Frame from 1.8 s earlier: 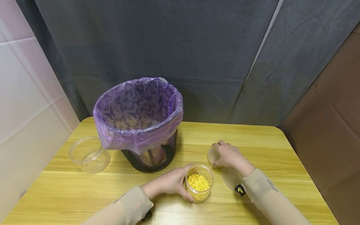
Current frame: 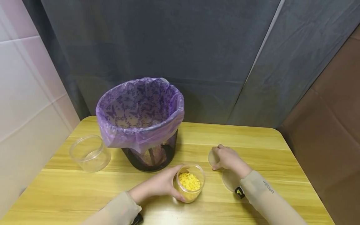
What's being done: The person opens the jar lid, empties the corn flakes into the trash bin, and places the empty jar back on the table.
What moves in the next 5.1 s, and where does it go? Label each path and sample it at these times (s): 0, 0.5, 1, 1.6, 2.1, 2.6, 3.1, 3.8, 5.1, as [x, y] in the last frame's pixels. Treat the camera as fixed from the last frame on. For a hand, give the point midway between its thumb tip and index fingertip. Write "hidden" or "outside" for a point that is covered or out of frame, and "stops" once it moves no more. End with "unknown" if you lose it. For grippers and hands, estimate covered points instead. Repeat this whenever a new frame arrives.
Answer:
clear plastic jar: [190, 183] [182, 182] [175, 181] [167, 178] [162, 174] [154, 172] [148, 171] [139, 169] [115, 160]
yellow corn flakes: [190, 183] [182, 182] [175, 182] [167, 178] [162, 175] [154, 173] [149, 172] [140, 171] [119, 166]
left hand: [180, 181] [173, 180] [167, 181] [158, 178] [153, 174] [146, 173] [140, 174] [132, 172] [109, 163]
right hand: [205, 158] [205, 157] [203, 153] [197, 135] [189, 123] [180, 113] [173, 105] [169, 105] [169, 105]

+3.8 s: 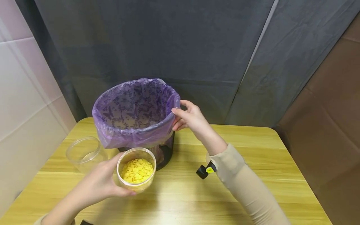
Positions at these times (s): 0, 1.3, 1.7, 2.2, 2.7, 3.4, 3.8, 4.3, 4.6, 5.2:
clear plastic jar: [137, 170] [112, 162] [104, 158] [94, 146] [85, 138] [73, 118] [79, 106] [82, 97] [83, 89] [88, 81]
yellow corn flakes: [138, 172] [117, 167] [110, 165] [100, 157] [92, 148] [83, 130] [88, 118] [89, 109] [88, 98] [89, 88]
left hand: [129, 173] [106, 164] [97, 161] [87, 151] [79, 140] [70, 120] [75, 111] [77, 103] [76, 96] [81, 90]

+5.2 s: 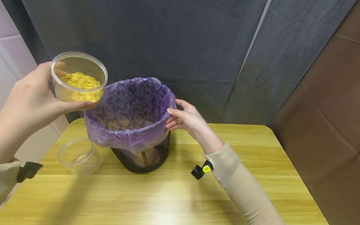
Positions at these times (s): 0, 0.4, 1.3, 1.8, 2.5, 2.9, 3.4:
clear plastic jar: [79, 79] [80, 76] [85, 74] [88, 75] [91, 77] stops
yellow corn flakes: [80, 86] [80, 83] [82, 79] [84, 78] [87, 79] [89, 79] [91, 80]
left hand: [72, 88] [71, 85] [72, 79] [74, 79] [77, 80] stops

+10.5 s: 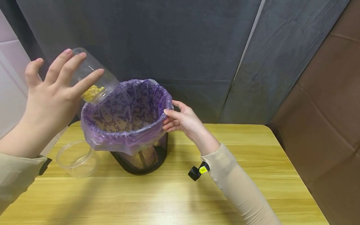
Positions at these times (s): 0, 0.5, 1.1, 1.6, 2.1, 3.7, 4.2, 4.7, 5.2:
clear plastic jar: [91, 77] [92, 79] [93, 81] [94, 83] [96, 85] [99, 92] [98, 93] [97, 96] [95, 96]
yellow corn flakes: [92, 93] [96, 96] [98, 98] hidden hidden hidden hidden hidden hidden
left hand: [82, 80] [86, 85] [88, 86] [88, 88] [89, 89] [89, 97] [88, 100] [87, 101] [86, 102]

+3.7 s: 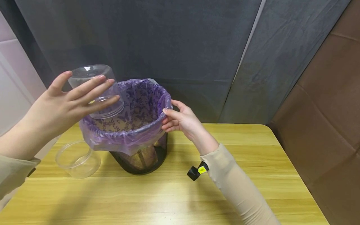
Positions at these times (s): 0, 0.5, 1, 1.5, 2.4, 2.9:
clear plastic jar: [98, 91] [97, 93] [96, 95] [94, 96] [90, 94] [94, 94]

